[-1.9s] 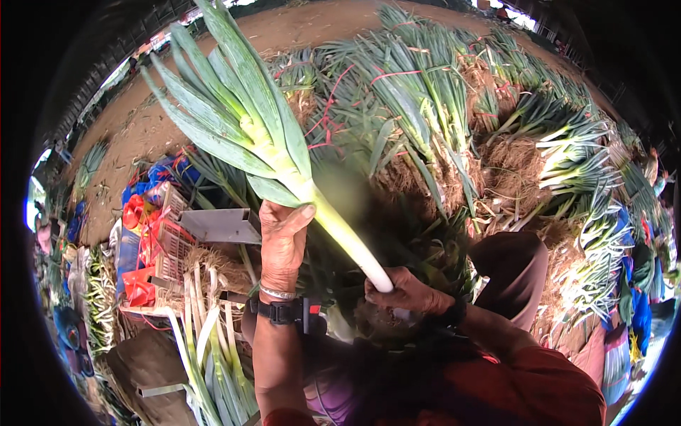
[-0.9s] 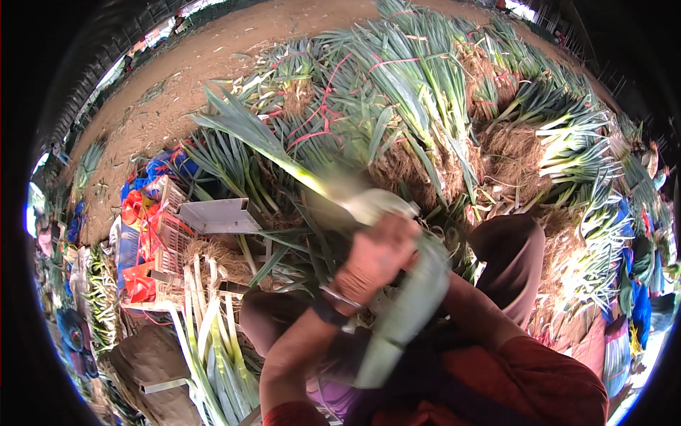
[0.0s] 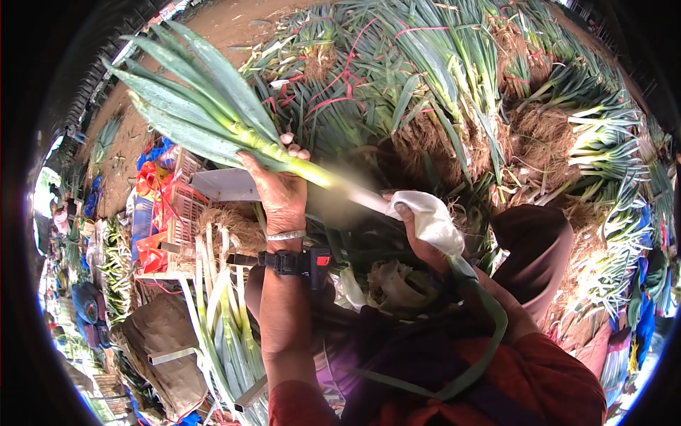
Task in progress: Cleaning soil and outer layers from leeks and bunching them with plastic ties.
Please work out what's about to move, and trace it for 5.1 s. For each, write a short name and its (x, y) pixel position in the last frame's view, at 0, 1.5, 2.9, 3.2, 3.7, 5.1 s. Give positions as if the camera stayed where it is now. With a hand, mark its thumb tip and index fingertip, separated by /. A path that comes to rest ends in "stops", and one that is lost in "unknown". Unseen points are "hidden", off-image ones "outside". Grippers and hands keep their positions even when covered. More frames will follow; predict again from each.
large leek with broad leaves: (285, 160) (219, 187) (255, 157) (241, 169) (211, 184) (217, 190)
left hand: (236, 154)/(271, 137) (172, 198)/(196, 167) (205, 159)/(242, 142) (193, 163)/(229, 143) (155, 189)/(182, 154) (186, 157)/(200, 156)
right hand: (400, 203)/(390, 201) (383, 206)/(388, 190) (387, 197)/(378, 197) (377, 207)/(380, 208) (455, 214)/(451, 209) (455, 278)/(436, 268)

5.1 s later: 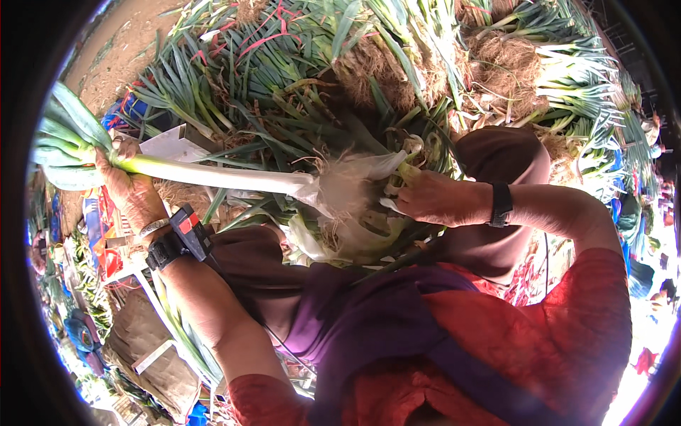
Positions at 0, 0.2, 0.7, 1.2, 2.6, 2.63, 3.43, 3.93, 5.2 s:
large leek with broad leaves: (138, 165) (147, 156) (154, 163) (164, 163) (134, 186) (135, 186) (152, 182) (138, 177) (194, 66)
left hand: (101, 142)/(116, 134) (103, 141)/(115, 132) (108, 144)/(119, 138) (117, 140)/(127, 137) (72, 221)/(91, 171) (72, 222)/(91, 170) (79, 210)/(99, 147) (87, 194)/(107, 145) (227, 85)/(242, 75)
right hand: (418, 216)/(394, 206) (368, 207)/(346, 190) (316, 176)/(317, 160) (333, 194)/(324, 189) (320, 183)/(313, 176) (321, 184)/(314, 176) (321, 202)/(318, 204) (329, 216)/(323, 220) (327, 170)/(331, 152)

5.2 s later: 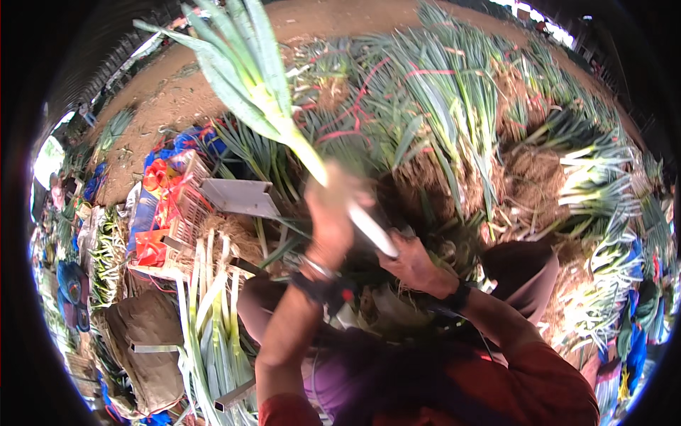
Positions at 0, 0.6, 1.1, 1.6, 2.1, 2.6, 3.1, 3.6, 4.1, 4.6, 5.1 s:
large leek with broad leaves: (303, 149) (359, 149) (604, 167) hidden hidden hidden hidden hidden hidden hidden hidden
slender leek with torn leaves: hidden hidden hidden hidden hidden hidden (365, 215) (346, 185) (339, 171) (352, 169) (370, 128)
left hand: (329, 175)/(337, 170) (371, 161)/(371, 165) (600, 292)/(611, 278) (510, 272)/(526, 259) (371, 252)/(383, 245) (360, 245)/(369, 247) (359, 221)/(363, 220) (340, 187)/(349, 180) (346, 187)/(340, 181) (353, 193)/(345, 191) (408, 278)/(412, 260)
right hand: (379, 255)/(384, 243) (388, 269)/(386, 262) (562, 187)/(563, 186) (434, 208)/(438, 201) (382, 234)/(383, 233) (366, 226)/(369, 228) (381, 256)/(385, 266) (389, 283)/(398, 273) (366, 266)/(370, 256) (387, 258)/(390, 257) (395, 229)/(405, 217)

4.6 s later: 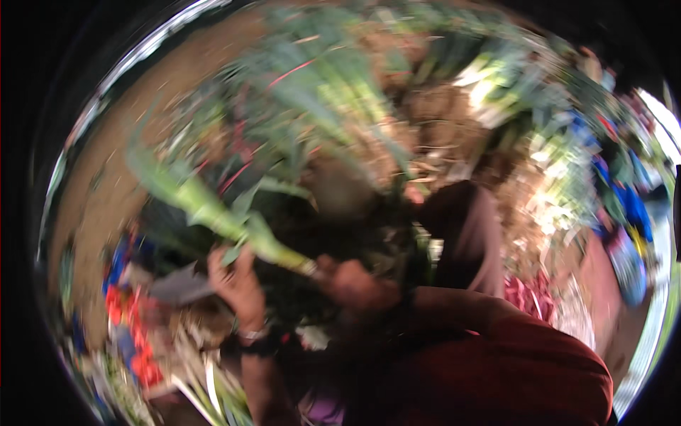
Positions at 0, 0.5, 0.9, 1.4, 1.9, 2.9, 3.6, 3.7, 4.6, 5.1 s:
slender leek with torn leaves: (234, 227) (234, 177) (228, 244) (229, 235) (217, 245) (208, 285) (185, 304) (185, 305) (196, 305) (202, 297)
left hand: (242, 251)/(234, 254) (329, 300)/(324, 282) (202, 247)/(206, 228) (205, 233)/(218, 223) (222, 253)/(212, 243) (158, 288)/(176, 259) (144, 317)/(157, 281) (144, 316)/(156, 281) (148, 309)/(165, 270) (155, 306)/(172, 266)
right hand: (315, 281)/(319, 278) (307, 252)/(308, 237) (308, 297)/(308, 283) (320, 294)/(316, 278) (311, 294)/(306, 280) (303, 258)/(305, 258) (265, 288)/(262, 285) (249, 299)/(246, 292) (249, 280)/(242, 275) (243, 292)/(240, 286)

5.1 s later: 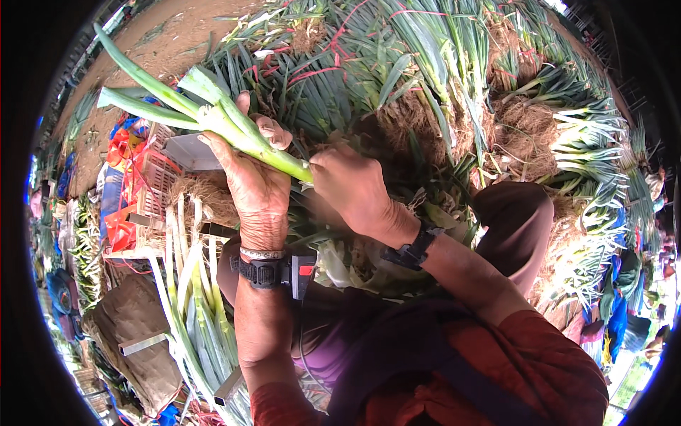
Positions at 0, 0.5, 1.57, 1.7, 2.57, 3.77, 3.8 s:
slender leek with torn leaves: (266, 153) (233, 163) (252, 151) (250, 147) (249, 151) (273, 132) (270, 131)
left hand: (196, 135)/(246, 100) (179, 147)/(234, 106) (187, 127)/(233, 95) (198, 120)/(238, 95) (183, 140)/(207, 128) (185, 134)/(220, 112) (183, 136)/(216, 113)
right hand: (318, 173)/(318, 165) (371, 156)/(365, 156) (339, 198)/(343, 184) (338, 196)/(341, 179) (418, 183)/(418, 171) (463, 164)/(464, 159) (471, 168)/(472, 163)

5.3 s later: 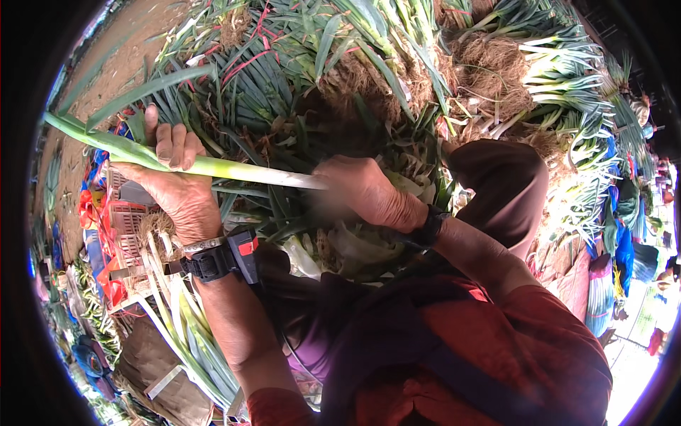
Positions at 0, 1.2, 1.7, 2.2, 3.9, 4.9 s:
slender leek with torn leaves: (191, 164) (180, 159) (158, 182) (165, 188) (211, 105) (183, 129)
left hand: (108, 164)/(161, 102) (103, 190)/(142, 134) (114, 195)/(143, 153) (119, 186)/(139, 166) (189, 97)/(200, 80) (154, 122)/(168, 106)
right hand: (327, 187)/(320, 178) (344, 184)/(335, 176) (337, 188)/(337, 189) (356, 203)/(341, 175) (329, 129)/(322, 120) (396, 152)/(385, 141)

